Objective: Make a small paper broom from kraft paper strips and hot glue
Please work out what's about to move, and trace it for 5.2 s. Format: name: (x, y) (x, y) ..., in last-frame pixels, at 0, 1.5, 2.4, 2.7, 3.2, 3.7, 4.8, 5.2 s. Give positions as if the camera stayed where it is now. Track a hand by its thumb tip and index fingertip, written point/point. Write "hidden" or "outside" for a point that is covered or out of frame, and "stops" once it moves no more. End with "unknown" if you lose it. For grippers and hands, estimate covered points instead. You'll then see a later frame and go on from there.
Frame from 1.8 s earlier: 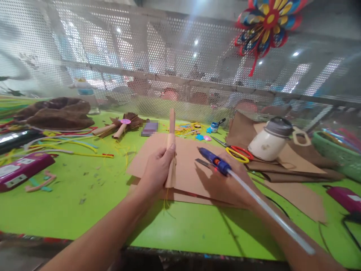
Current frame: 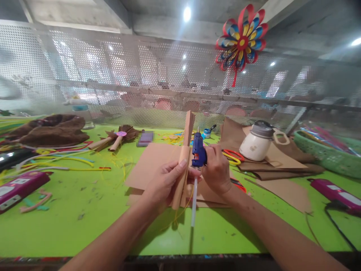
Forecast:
blue hot glue gun: (198, 151) (207, 171) (205, 178) (206, 181) (207, 175) (204, 185) (206, 181) (206, 176)
rolled kraft paper broom: (184, 160) (170, 162) (173, 165) stops
left hand: (188, 163)/(197, 172) (173, 159)/(180, 162) (178, 159)/(181, 166) (178, 159)/(182, 165) (179, 160)/(184, 167) (180, 161)/(184, 167) (177, 157)/(179, 167) (179, 158)/(183, 165)
right hand: (204, 156)/(201, 152) (203, 178)/(204, 185) (199, 186)/(206, 196) (198, 190)/(195, 188) (199, 183)/(199, 187) (198, 198)/(191, 191) (200, 193)/(199, 194) (200, 184)/(205, 192)

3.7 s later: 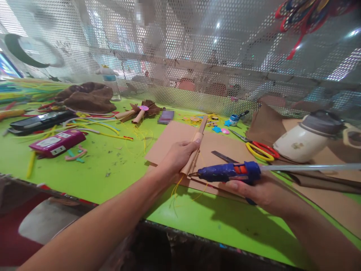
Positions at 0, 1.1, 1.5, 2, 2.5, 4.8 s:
blue hot glue gun: (231, 172) (233, 168) (234, 163) (244, 150) (247, 150) (251, 145)
rolled kraft paper broom: (194, 146) (192, 144) (194, 143) (199, 146) (201, 145) (201, 143)
right hand: (223, 185)/(212, 175) (225, 180)/(220, 180) (226, 171)/(228, 180) (235, 157)/(237, 167) (238, 154)/(231, 157) (242, 149)/(237, 154)

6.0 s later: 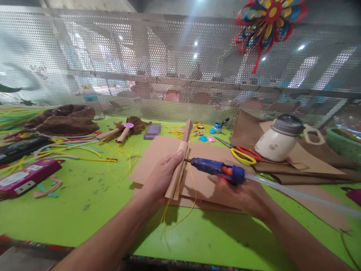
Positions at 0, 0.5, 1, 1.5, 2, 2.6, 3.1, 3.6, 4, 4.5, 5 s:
blue hot glue gun: (219, 169) (224, 168) (228, 158) (224, 169) (234, 147) (224, 156) (227, 159) (230, 162) stops
rolled kraft paper broom: (179, 159) (182, 159) (185, 160) (182, 160) (182, 156) (177, 159) (182, 192) (192, 189) (190, 186) (183, 187) (182, 190)
left hand: (186, 154)/(187, 163) (187, 154)/(186, 167) (190, 156)/(188, 166) (188, 155)/(189, 167) (187, 155)/(186, 165) (184, 156)/(182, 160) (199, 185)/(191, 193) (192, 195)/(182, 193) (191, 191)/(185, 186) (168, 185)/(173, 182) (167, 187)/(172, 187)
right hand: (210, 176)/(218, 182) (216, 174)/(220, 178) (220, 164)/(221, 168) (216, 176)/(222, 180) (227, 149)/(228, 153) (232, 161)/(234, 160) (205, 182)/(199, 181) (195, 192)/(198, 196) (192, 189)/(194, 192) (194, 189)/(196, 194) (194, 192)/(200, 198)

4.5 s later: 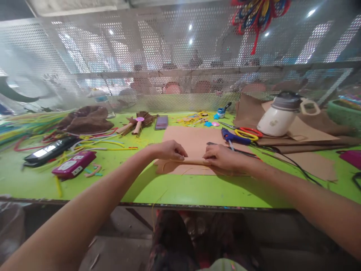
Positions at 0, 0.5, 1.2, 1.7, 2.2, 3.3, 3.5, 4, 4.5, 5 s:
left hand: (183, 160)/(186, 159) (182, 162)/(186, 162) (183, 162)/(185, 161) (181, 164)/(181, 166) (179, 166)/(180, 168) (191, 164)/(188, 168) (191, 164)/(189, 168) (191, 164)/(190, 167) (192, 164)/(192, 163) (190, 164)/(191, 163)
right hand: (204, 161)/(205, 166) (204, 163)/(209, 168) (204, 163)/(209, 168) (203, 164)/(205, 168) (202, 164)/(203, 168) (200, 163)/(205, 166) (201, 163)/(205, 168) (200, 163)/(198, 162) stops

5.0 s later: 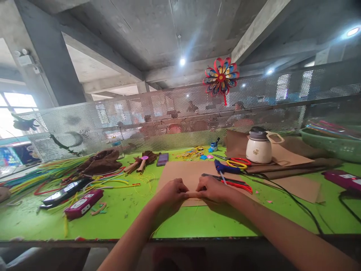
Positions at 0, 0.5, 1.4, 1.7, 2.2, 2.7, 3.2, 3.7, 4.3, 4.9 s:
left hand: (188, 195)/(189, 195) (189, 195)/(190, 193) (189, 195)/(190, 194) (189, 195)/(189, 192) (185, 195)/(186, 193) (184, 194)/(186, 193) (187, 191)/(188, 188) (190, 176)/(188, 172) (190, 172)/(187, 174) (190, 194)/(192, 194)

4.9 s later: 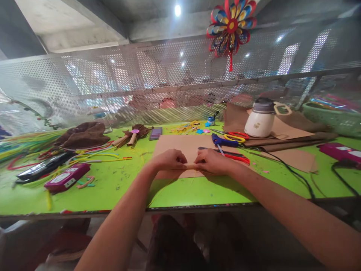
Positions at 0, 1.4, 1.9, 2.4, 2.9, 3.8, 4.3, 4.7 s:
rolled kraft paper broom: (191, 166) (175, 127) (179, 126) (179, 128) (177, 133) (174, 137) (186, 135) (190, 136)
left hand: (184, 167)/(186, 167) (176, 137)/(177, 137) (182, 139)/(182, 139) (184, 138)/(185, 137) (179, 133)/(184, 137) (172, 135)/(183, 142) (187, 143)/(185, 150) (189, 146)/(186, 153)
right hand: (194, 166)/(196, 169) (190, 150)/(192, 157) (180, 165)/(185, 166) (184, 162)/(188, 168) (183, 167)/(188, 174) (191, 164)/(192, 170) (216, 117)/(213, 118) (211, 110)/(207, 102)

